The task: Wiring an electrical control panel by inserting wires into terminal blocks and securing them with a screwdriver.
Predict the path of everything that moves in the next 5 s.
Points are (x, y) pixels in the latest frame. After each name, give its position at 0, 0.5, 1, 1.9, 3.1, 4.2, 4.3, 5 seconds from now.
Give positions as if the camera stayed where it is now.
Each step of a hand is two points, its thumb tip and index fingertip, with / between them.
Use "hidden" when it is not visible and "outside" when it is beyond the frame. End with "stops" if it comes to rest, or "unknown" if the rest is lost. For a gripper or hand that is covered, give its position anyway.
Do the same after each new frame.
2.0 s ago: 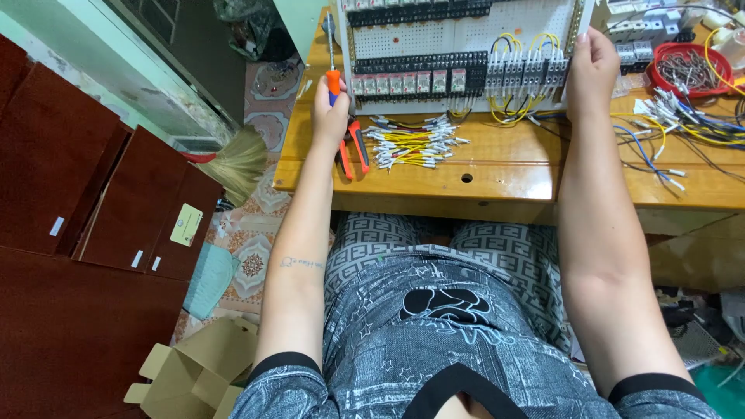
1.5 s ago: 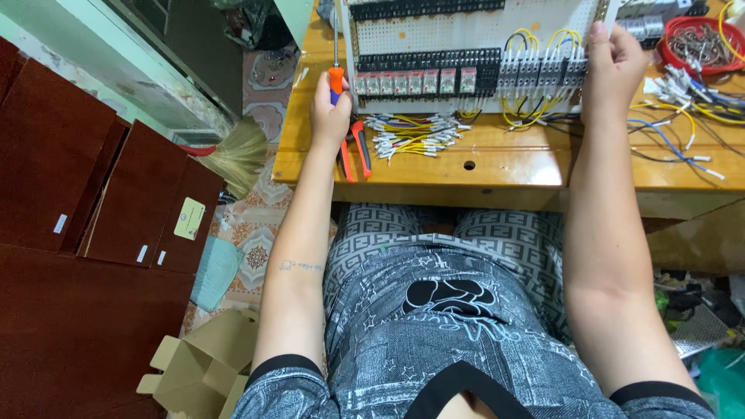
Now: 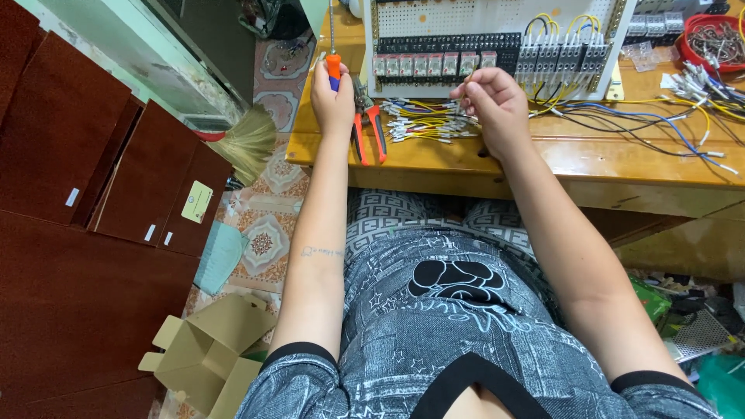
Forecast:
orange and blue screwdriver: (333, 64) (410, 144) (402, 181) (411, 201) (420, 195) (431, 101) (433, 98) hidden
short yellow wire with white ends: (466, 84) (437, 141) (428, 176) (439, 190) (447, 184) (478, 101) (485, 100) (488, 97)
left hand: (342, 76)/(343, 74) (435, 141)/(435, 134) (436, 183)/(436, 178) (447, 207)/(439, 203) (450, 201)/(452, 198) (427, 111)/(429, 107) (427, 109)/(428, 108) (436, 97)/(440, 97)
right hand: (468, 86)/(469, 84) (435, 147)/(434, 144) (439, 187)/(437, 186) (442, 188)/(445, 165) (454, 177)/(448, 169) (478, 90)/(484, 86) (495, 80)/(501, 78) (491, 78)/(500, 73)

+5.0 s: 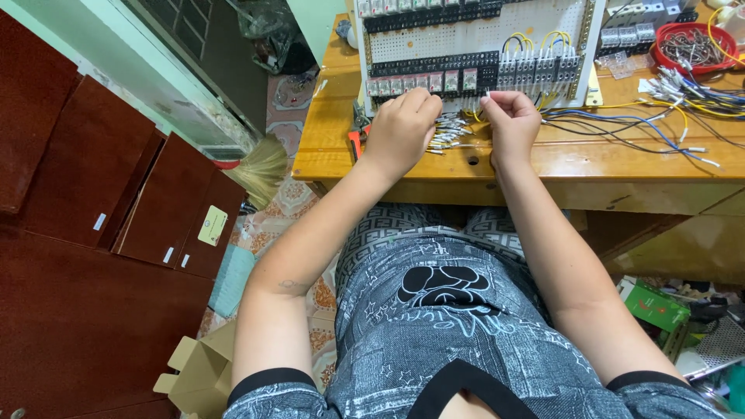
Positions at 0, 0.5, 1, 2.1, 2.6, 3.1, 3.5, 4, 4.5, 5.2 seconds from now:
orange and blue screwdriver: hidden hidden hidden hidden hidden (431, 183) (414, 209) (392, 216) stops
short yellow wire with white ends: (478, 113) (478, 110) (478, 113) (476, 135) (475, 160) (456, 157) (442, 145) (445, 134) (452, 127) (454, 124)
left hand: (428, 115)/(431, 115) (449, 116)/(455, 114) (457, 102)/(459, 102) (471, 100)/(469, 74) (461, 198)/(470, 164) (449, 176)/(452, 182) (438, 163)/(444, 172) (387, 162)/(391, 147) (385, 166)/(394, 156) (396, 187)/(402, 172)
right hand: (479, 96)/(488, 91) (478, 99)/(487, 92) (479, 99)/(488, 95) (479, 125)/(490, 122) (483, 148)/(487, 138) (460, 133)/(474, 125) (444, 118)/(454, 115) (457, 122)/(461, 113) (456, 111)/(461, 107) (455, 112)/(458, 109)

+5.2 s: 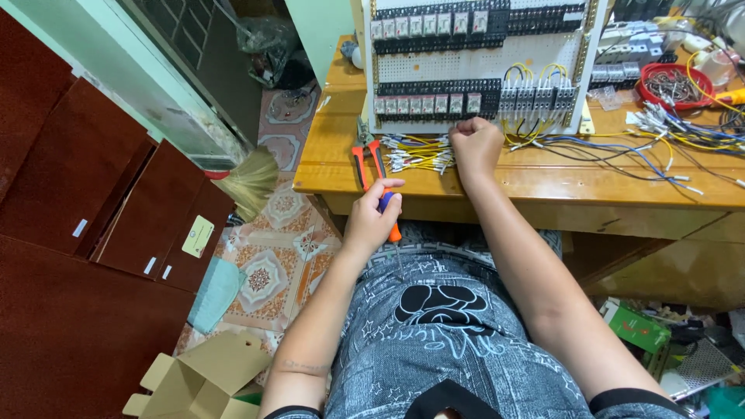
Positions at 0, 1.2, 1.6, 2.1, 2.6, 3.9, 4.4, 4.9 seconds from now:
orange and blue screwdriver: (392, 230) (395, 196) (410, 178) (430, 126) (437, 118) hidden (451, 120) hidden
left hand: (398, 199)/(404, 185) (380, 181)/(375, 167) (397, 165)/(393, 148) (424, 125)/(423, 112) (437, 124)/(435, 108) (457, 135)/(465, 127) (458, 129)/(461, 120) (461, 122)/(467, 91)

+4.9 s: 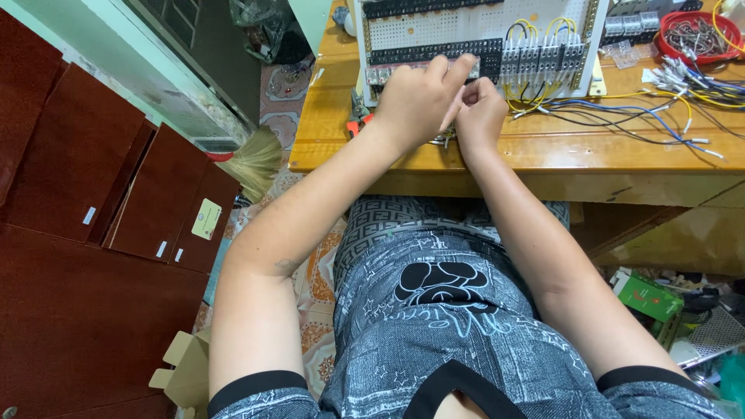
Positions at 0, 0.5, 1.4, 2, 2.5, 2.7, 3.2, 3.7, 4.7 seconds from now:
left hand: (462, 92)/(468, 58) (469, 94)/(447, 95) (474, 106)/(474, 59) (466, 89)/(473, 73) (453, 91)/(480, 61) (463, 80)/(467, 63) (464, 89)/(485, 65) (460, 89)/(482, 75) (454, 96)/(477, 82)

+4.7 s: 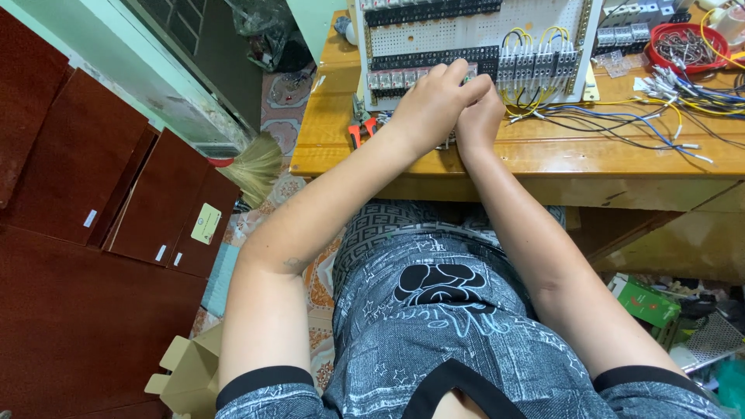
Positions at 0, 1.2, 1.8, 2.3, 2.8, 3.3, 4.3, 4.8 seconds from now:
orange and blue screwdriver: hidden (377, 179) (384, 171) (393, 106) (407, 100) hidden hidden hidden
left hand: (453, 103)/(476, 90) (364, 190)/(365, 189) (371, 181)/(370, 179) (384, 120)/(390, 118) (399, 115)/(408, 107) (407, 114)/(415, 104) (431, 105)/(416, 96) (420, 106)/(436, 61)
right hand: (463, 92)/(471, 105) (439, 122)/(445, 116) (430, 114)/(432, 109) (437, 114)/(435, 110) (433, 113)/(431, 114) stops

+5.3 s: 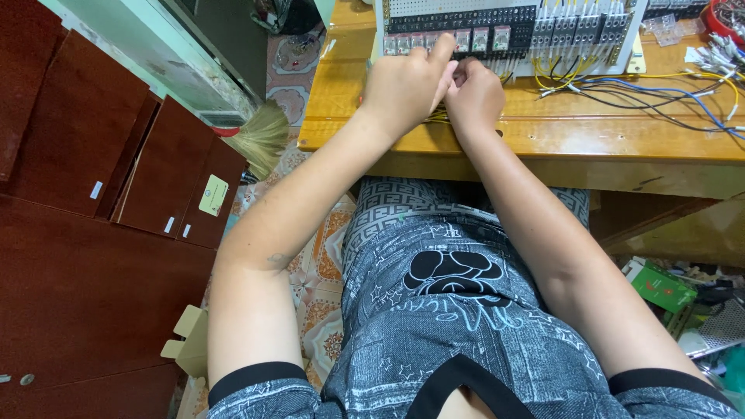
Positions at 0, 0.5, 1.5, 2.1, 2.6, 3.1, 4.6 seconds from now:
orange and blue screwdriver: hidden (385, 56) (362, 77) (403, 99) (419, 75) hidden hidden
left hand: (455, 66)/(446, 41) (366, 67)/(371, 56) (340, 92)/(349, 85) (392, 115)/(395, 106) (414, 88)/(415, 77) (438, 85)/(454, 73) (451, 77)/(452, 44)

